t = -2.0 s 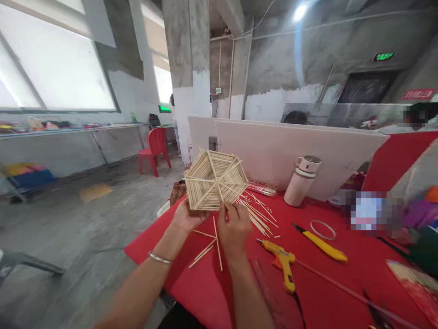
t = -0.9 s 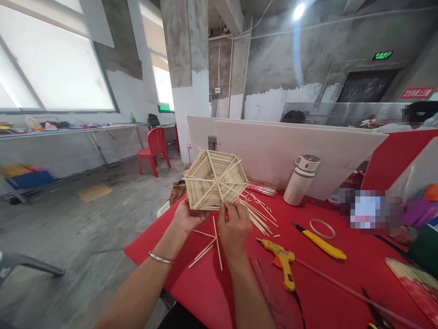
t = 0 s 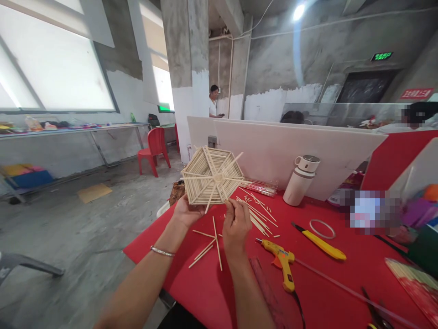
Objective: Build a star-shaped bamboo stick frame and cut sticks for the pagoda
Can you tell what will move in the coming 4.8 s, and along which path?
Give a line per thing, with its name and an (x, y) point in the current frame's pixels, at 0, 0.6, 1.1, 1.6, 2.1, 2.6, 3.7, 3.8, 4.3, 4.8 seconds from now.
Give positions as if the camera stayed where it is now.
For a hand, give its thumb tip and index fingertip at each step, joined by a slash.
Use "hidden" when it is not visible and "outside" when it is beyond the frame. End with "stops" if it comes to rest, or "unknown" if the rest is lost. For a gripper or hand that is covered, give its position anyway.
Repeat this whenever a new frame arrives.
left hand: (193, 192)/(200, 183) (200, 196)/(208, 189) stops

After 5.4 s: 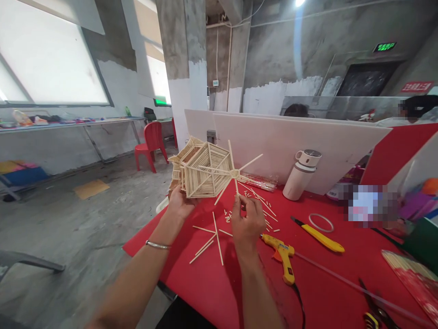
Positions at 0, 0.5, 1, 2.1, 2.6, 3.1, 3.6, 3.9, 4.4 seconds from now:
bamboo stick pagoda model: (200, 169) (202, 166) (211, 170) stops
six-spoke stick star with ring hub: (234, 174) (241, 187) (237, 189) (245, 195) (241, 197) (240, 197) (236, 200) (240, 199) (266, 200)
left hand: (189, 184)/(193, 178) (200, 182)/(200, 179) (207, 189)/(208, 187) (209, 224)/(214, 227) (213, 234)/(219, 236) (212, 225)/(216, 228) (206, 219)/(207, 222) (204, 216)/(204, 219) (201, 212)/(203, 216)
right hand: (240, 199)/(239, 199) (245, 209)/(245, 211) (242, 210)/(242, 211) (251, 215)/(253, 221) (248, 217)/(249, 222) (248, 217)/(248, 223) (243, 219)/(243, 224) (247, 219)/(248, 224) (276, 215)/(277, 219)

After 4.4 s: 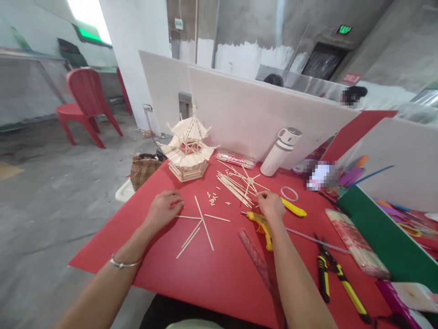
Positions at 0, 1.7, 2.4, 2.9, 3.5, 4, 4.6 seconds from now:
bamboo stick pagoda model: (189, 148) (189, 148) (189, 148) (190, 148) (186, 136) (181, 124) (190, 139)
partial star frame of bamboo sticks: (203, 218) (203, 218) (203, 216) (204, 213) (212, 193) (224, 152) (206, 144)
left hand: (181, 201)/(183, 204) (187, 173)/(184, 177) (187, 172)/(184, 179) (186, 171)/(183, 179) (181, 149)/(177, 161) (154, 106)/(167, 115) (153, 115)/(165, 103)
right hand: (259, 194)/(259, 198) (215, 237)/(214, 242) (215, 235)/(215, 241) (218, 231)/(216, 237) (223, 213)/(220, 222) (229, 181)/(220, 182) (218, 173)/(210, 173)

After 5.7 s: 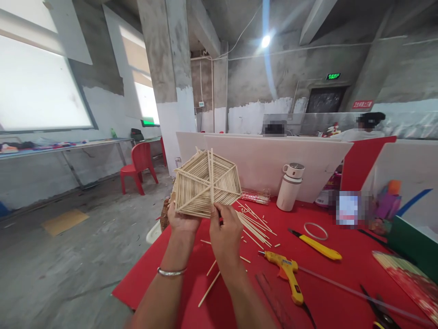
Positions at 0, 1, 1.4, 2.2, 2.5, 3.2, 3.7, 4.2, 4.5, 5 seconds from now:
left hand: (180, 195)/(185, 181) (177, 198)/(185, 183) (178, 197)/(185, 183) (180, 198)/(186, 187) (180, 200)/(188, 186) (182, 200)/(189, 191) (183, 201)/(188, 189) (183, 201)/(189, 189) (184, 201)/(189, 192) (183, 202)/(188, 192)

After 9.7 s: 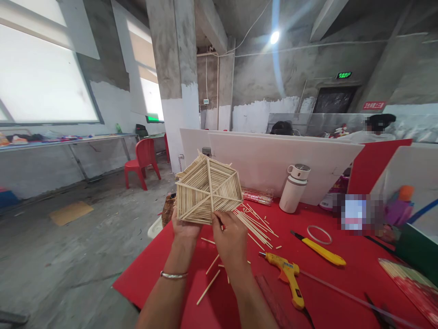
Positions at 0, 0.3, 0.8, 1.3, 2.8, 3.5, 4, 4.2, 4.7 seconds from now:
six-spoke stick star with ring hub: (225, 246) (225, 246) (225, 246) (225, 246) (225, 246) (225, 246) (225, 246) (225, 246) (238, 225)
partial star frame of bamboo sticks: (211, 194) (211, 194) (211, 194) (210, 194) (246, 211) (234, 244) (234, 256) (234, 257) (245, 253)
right hand: (218, 215)/(211, 213) (217, 215)/(211, 214) (217, 215)/(211, 214) (217, 215)/(211, 214) (249, 235)/(246, 235) (241, 269)/(236, 271) (242, 284)/(238, 288) (240, 285)/(237, 288) (250, 283)/(247, 284)

